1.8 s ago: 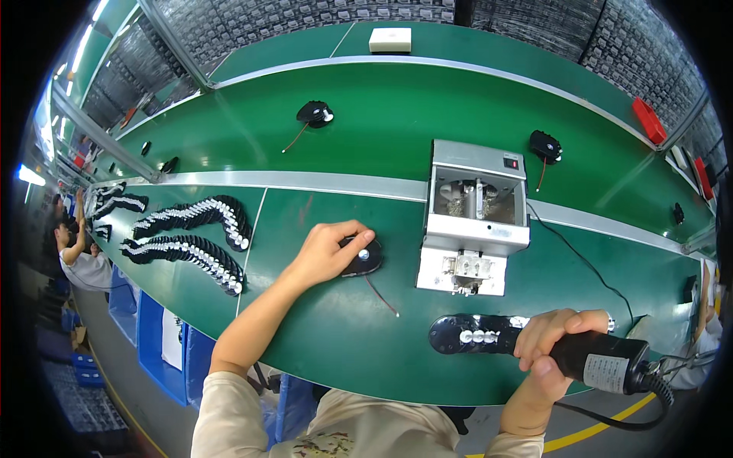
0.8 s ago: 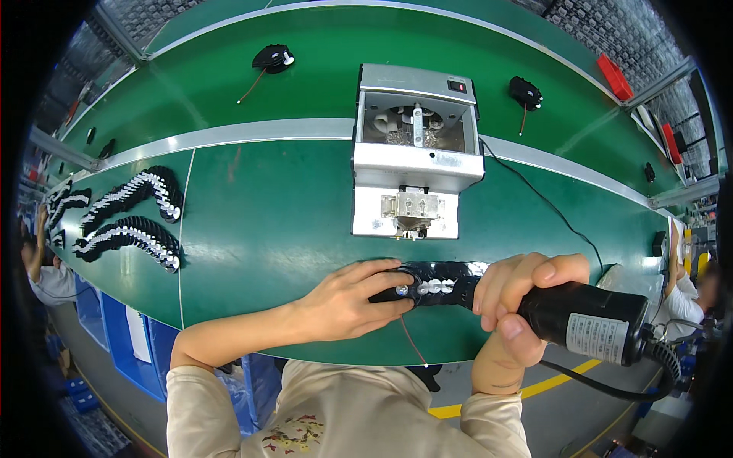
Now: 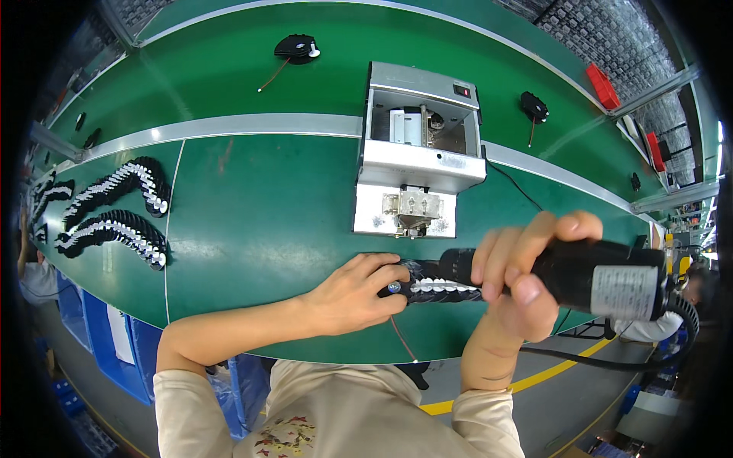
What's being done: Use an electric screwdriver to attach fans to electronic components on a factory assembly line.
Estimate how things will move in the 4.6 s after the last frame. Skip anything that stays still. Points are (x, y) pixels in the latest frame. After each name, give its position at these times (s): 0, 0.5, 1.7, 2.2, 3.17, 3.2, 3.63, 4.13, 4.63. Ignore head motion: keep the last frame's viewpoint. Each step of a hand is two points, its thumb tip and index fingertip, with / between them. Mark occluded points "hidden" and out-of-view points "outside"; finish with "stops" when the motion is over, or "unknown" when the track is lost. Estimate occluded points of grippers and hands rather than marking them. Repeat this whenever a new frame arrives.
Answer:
black electric screwdriver: (561, 275) (535, 183) (453, 301) (497, 253) (513, 219) (516, 217) (486, 272) (451, 318) (426, 339)
right hand: (521, 280)/(571, 208) (470, 182)/(502, 109) (415, 312)/(455, 280) (524, 273)/(583, 208) (488, 220)/(528, 138) (490, 218)/(530, 135) (479, 288)/(529, 236) (424, 331)/(468, 300) (413, 347)/(458, 314)

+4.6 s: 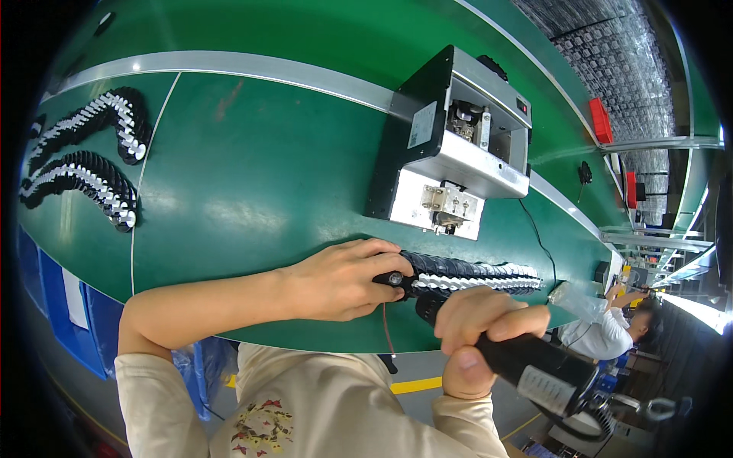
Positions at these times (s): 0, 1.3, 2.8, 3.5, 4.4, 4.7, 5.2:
black electric screwdriver: (513, 353) (589, 310) (575, 269) stops
black fan unit with red wire: (393, 276) (307, 271) hidden hidden hidden hidden (501, 77)
left hand: (384, 301)/(397, 294) (305, 290)/(348, 265) (268, 199)/(255, 170) (262, 189)/(250, 162) (238, 194)/(243, 174) (238, 194)/(242, 173) (233, 185)/(238, 164)
right hand: (457, 352)/(506, 324) (568, 317)/(605, 277) (327, 359)/(329, 331) (285, 347)/(281, 334) (277, 348)/(285, 328) (277, 350)/(284, 331) (279, 354)/(282, 335)

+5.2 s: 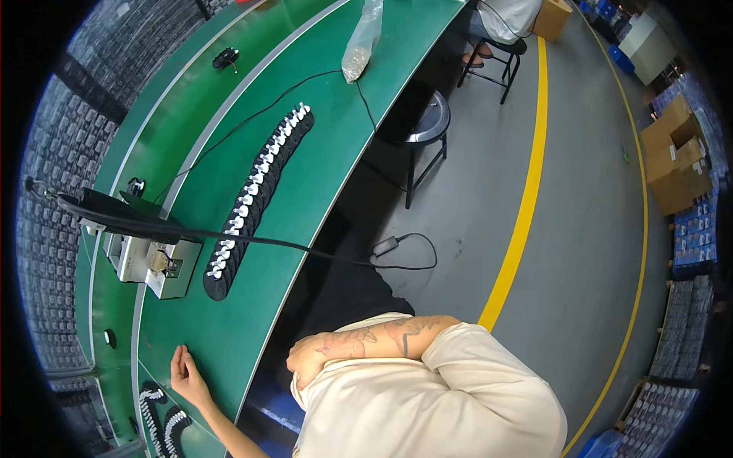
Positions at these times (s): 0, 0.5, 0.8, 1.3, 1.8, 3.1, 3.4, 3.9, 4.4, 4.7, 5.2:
black electric screwdriver: (128, 220) (128, 220) (128, 220) (128, 220) (163, 188) (119, 195) (114, 207) (113, 207) (105, 215) (88, 232) (89, 253)
black fan unit with red wire: (110, 338) (110, 338) (110, 338) (110, 338) (113, 307) (163, 318) (178, 296) (184, 287) (184, 287) (180, 298) (180, 305)
left hand: (184, 353)/(179, 346) (185, 352)/(181, 344) (186, 346)/(182, 340) (175, 334)/(174, 332) (125, 289)/(120, 301) (204, 334)/(195, 327) (231, 313)/(221, 294) (236, 312)/(226, 287) (234, 303)/(229, 292) (231, 311)/(226, 301) (231, 318)/(225, 305)
right hand: (305, 386)/(308, 372) (304, 380)/(302, 364) (305, 375)/(303, 349) (243, 367)/(231, 358) (204, 154)/(207, 116) (139, 198)/(146, 155) (141, 211)/(141, 169) (147, 214)/(140, 171) (127, 206)/(115, 173) (89, 230)/(83, 188) (101, 249)/(90, 220)

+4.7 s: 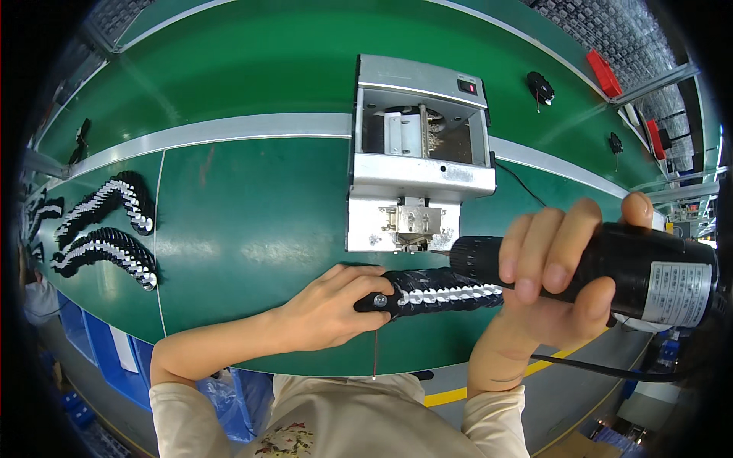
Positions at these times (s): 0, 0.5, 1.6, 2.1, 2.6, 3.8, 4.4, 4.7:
black electric screwdriver: (586, 266) (527, 236) (555, 264) (640, 239) (523, 245) (394, 343) (518, 223) (475, 335)
right hand: (599, 294)/(624, 153) (499, 226)/(544, 144) (602, 295)/(639, 200) (702, 251)/(713, 190) (488, 240)/(542, 161) (394, 342)/(445, 302) (497, 217)/(536, 145) (480, 340)/(552, 286)

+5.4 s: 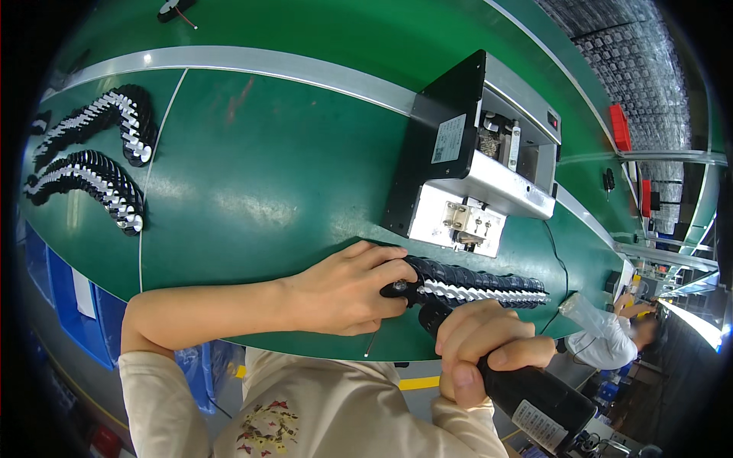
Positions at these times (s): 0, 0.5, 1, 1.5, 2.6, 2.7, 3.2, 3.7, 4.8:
black electric screwdriver: (507, 372) (579, 362) (571, 360) (583, 361) (602, 338) (610, 325) (601, 265) (559, 336) (601, 289)
black fan unit with red wire: (400, 283) (395, 296) (466, 14) stops
black fan unit with red wire: (175, 8) (175, 8) outside (237, 27) (418, 282) (416, 281) (402, 280) stops
left hand: (379, 318)/(395, 307) (366, 312)/(391, 303) (215, 24)/outside (228, 48)/outside (383, 305)/(414, 299) (389, 305)/(414, 299) (390, 303)/(410, 300) (386, 305)/(410, 300) (382, 301)/(402, 297)
right hand: (447, 366)/(498, 356) (578, 380)/(638, 343) (541, 365)/(583, 333) (546, 367)/(589, 335) (570, 346)/(621, 312) (588, 327)/(637, 284) (561, 247)/(610, 205) (527, 341)/(578, 309) (589, 279)/(640, 230)

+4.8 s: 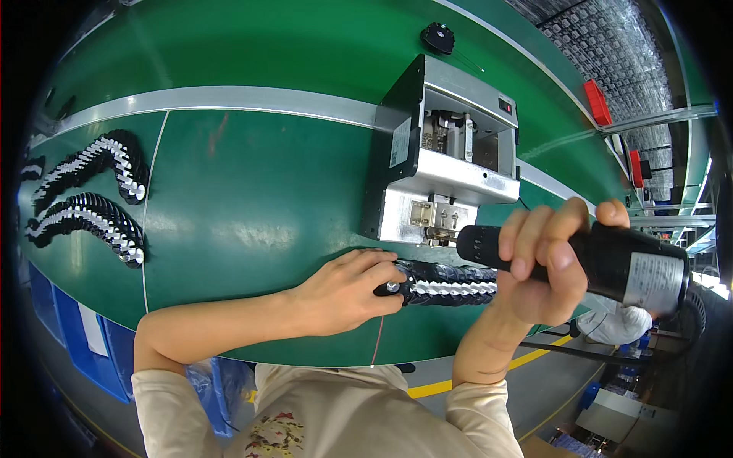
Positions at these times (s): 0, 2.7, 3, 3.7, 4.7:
black electric screwdriver: (576, 259) hidden (518, 261) (579, 336) (577, 322)
black fan unit with red wire: (391, 283) (403, 49) stops
black fan unit with red wire: (65, 108) (71, 107) (101, 67) (242, 201) (395, 282)
left hand: (374, 307)/(393, 302) (70, 119)/(66, 110) (101, 87)/(99, 78) (211, 223)/(216, 206) (380, 312)/(405, 302)

